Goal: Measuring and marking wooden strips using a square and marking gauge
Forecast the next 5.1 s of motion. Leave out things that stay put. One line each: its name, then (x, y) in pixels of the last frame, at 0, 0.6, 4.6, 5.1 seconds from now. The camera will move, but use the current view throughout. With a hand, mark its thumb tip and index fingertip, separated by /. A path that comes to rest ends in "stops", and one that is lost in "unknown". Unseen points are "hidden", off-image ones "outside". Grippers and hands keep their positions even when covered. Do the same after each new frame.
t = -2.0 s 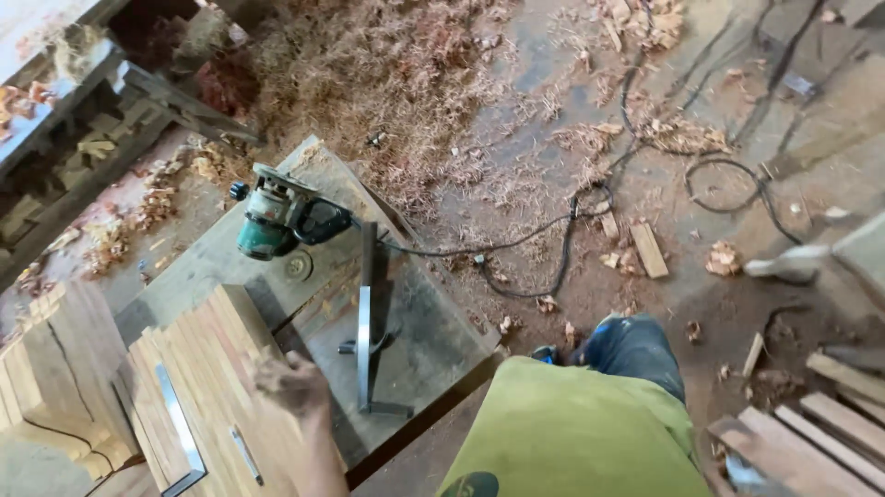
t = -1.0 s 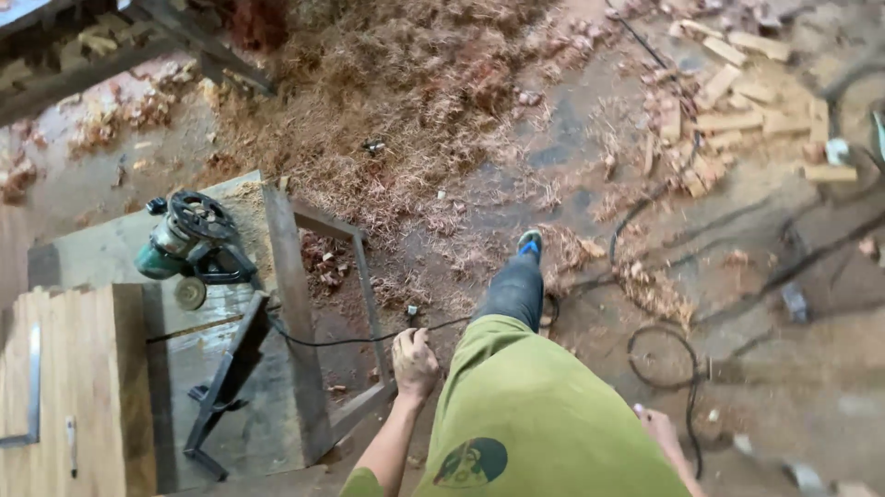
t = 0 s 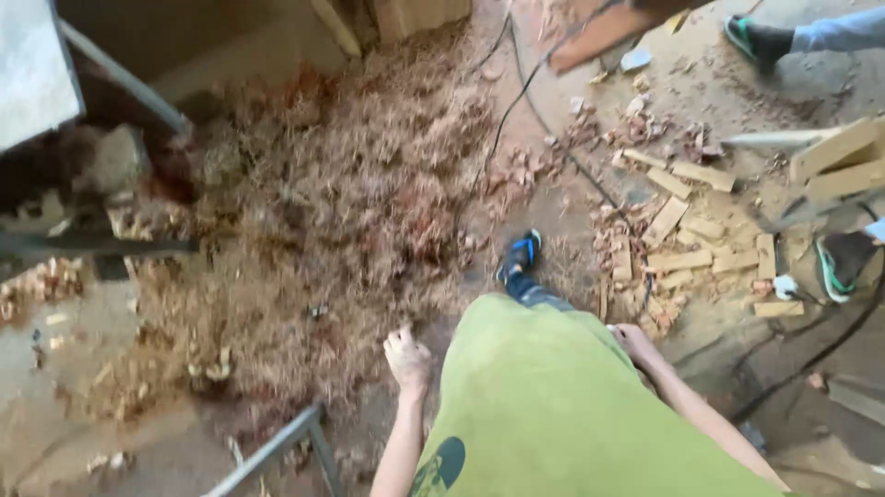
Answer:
left hand: (413, 346)/(410, 324) (450, 1)/outside outside (743, 80)/(669, 99)
right hand: (609, 327)/(606, 336) outside unknown

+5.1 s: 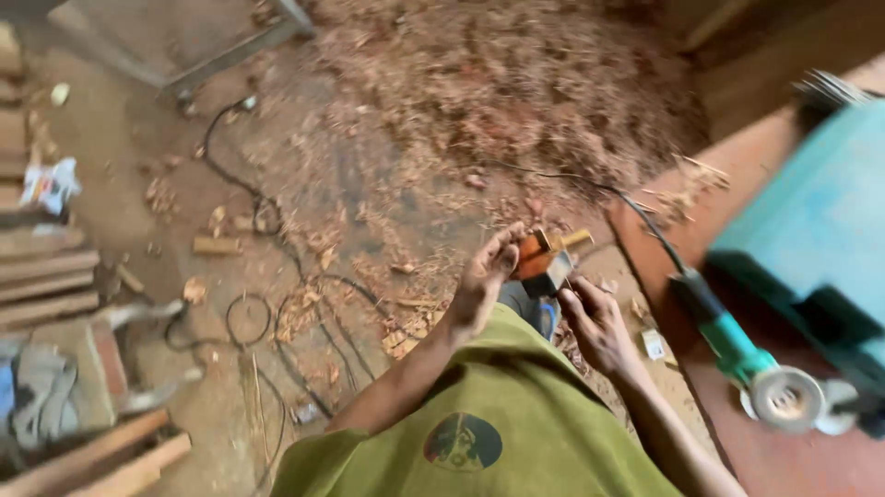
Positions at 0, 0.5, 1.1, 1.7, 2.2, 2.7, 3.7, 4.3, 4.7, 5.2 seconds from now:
wooden marking gauge: (545, 262) (231, 198) outside outside outside outside outside outside outside outside
left hand: (513, 246)/(522, 220) (216, 188)/(224, 179) (58, 182)/(53, 178) outside outside outside outside outside outside outside
right hand: (565, 287)/(562, 304) (246, 200)/(266, 210) outside/(21, 54) outside outside outside outside outside outside outside

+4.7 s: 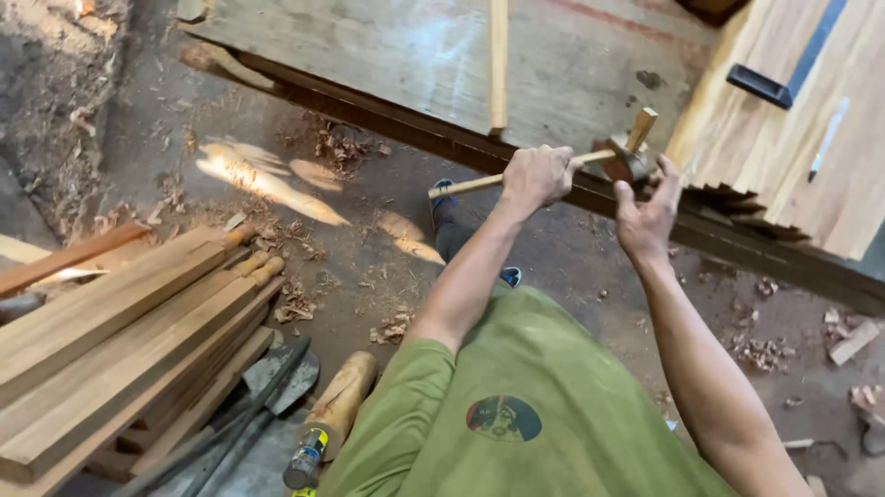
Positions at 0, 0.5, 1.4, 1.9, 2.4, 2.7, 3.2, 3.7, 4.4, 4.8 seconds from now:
wooden marking gauge: (581, 162) (576, 126) (615, 86) (584, 76) (587, 76) (590, 64) (593, 68) (596, 78) (613, 104) (616, 102)
long wooden strip: (498, 62) (498, 62) (498, 62) (498, 62) (498, 62) (498, 62) (485, 26) (454, 20) outside outside
left hand: (578, 163)/(563, 167) (561, 118)/(551, 126) (561, 105)/(559, 106) (530, 79)/(531, 80) (519, 93)/(525, 79) (522, 76)/(513, 47) (493, 90)/(470, 45) (455, 89)/(436, 48) (477, 88)/(456, 36) (486, 84)/(468, 34)
right hand: (617, 183)/(659, 151) (596, 138)/(632, 115) (594, 85)/(588, 68) (538, 91)/(552, 60) (527, 88)/(536, 59) (532, 71)/(536, 52) (539, 64)/(544, 49) (536, 74)/(544, 57) (550, 86)/(561, 74) (556, 81)/(568, 70)

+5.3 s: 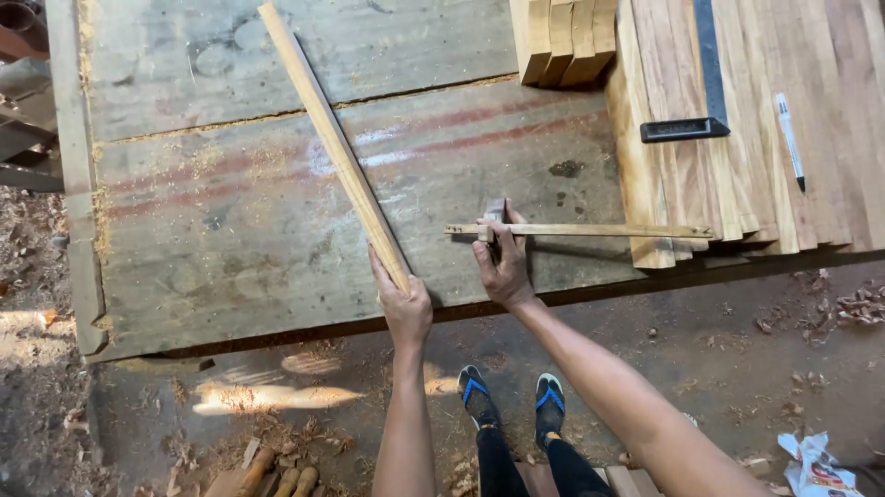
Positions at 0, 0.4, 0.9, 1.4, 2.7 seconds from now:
wooden marking gauge: (560, 229) (567, 226) (564, 225) (552, 228) (525, 239)
long wooden strip: (336, 145) (338, 145) (337, 143) (333, 145) (369, 191)

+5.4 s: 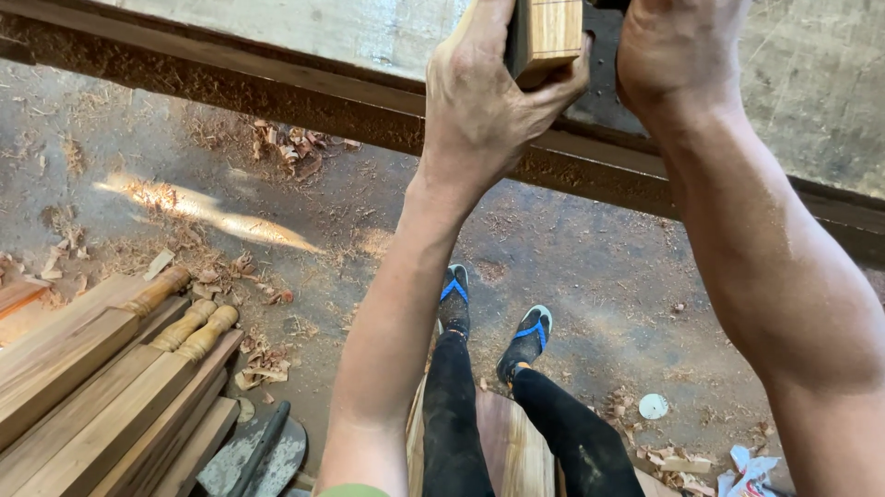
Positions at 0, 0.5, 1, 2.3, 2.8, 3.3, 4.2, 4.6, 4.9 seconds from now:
long wooden strip: (549, 30) (549, 29) (554, 32) (548, 40) (555, 43) (558, 44) outside stops
left hand: (584, 44)/(535, 13) (583, 46)/(537, 13) (584, 49)/(538, 16) (583, 56)/(534, 28) (589, 58)/(541, 21) (558, 56)/(571, 27) outside outside outside

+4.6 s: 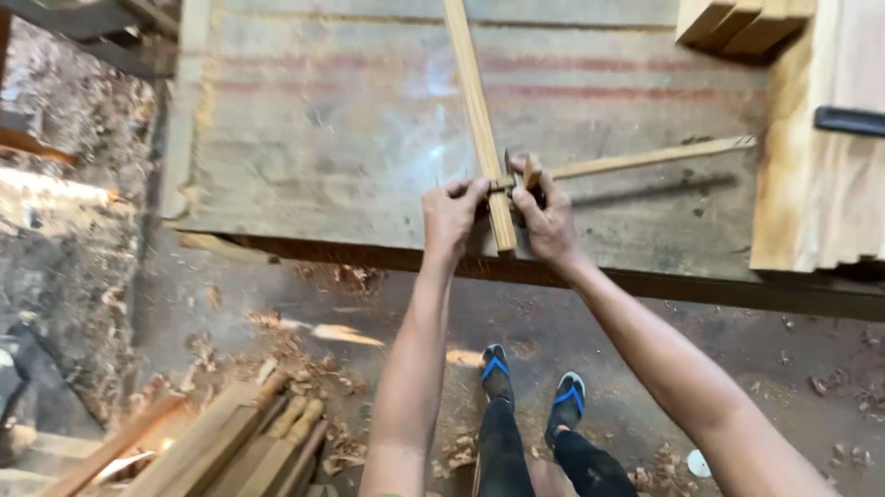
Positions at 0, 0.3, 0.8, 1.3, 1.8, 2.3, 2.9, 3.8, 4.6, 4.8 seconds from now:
wooden marking gauge: (595, 166) (603, 161) (594, 152) (603, 167) (601, 152) (600, 154) (600, 154) (683, 54) (547, 370) (556, 349)
long wooden strip: (476, 110) (476, 110) (465, 77) (475, 109) (470, 96) (476, 98) (482, 107) (497, 72) stops
left hand: (493, 180)/(488, 181) (490, 185)/(486, 184) (494, 188)/(484, 195) (491, 187)/(487, 196) (492, 196)/(488, 195) (493, 187)/(489, 188) (497, 190)/(494, 190) (579, 126)/(519, 93) outside/(375, 379) outside/(352, 373)
right hand: (517, 184)/(515, 156) (515, 188)/(524, 136) (494, 193)/(516, 133) (518, 161)/(520, 143) (511, 161)/(512, 129) (519, 177)/(527, 142) (523, 178)/(526, 144) (577, 183)/(574, 88) (451, 467)/(440, 338) outside/(425, 350)

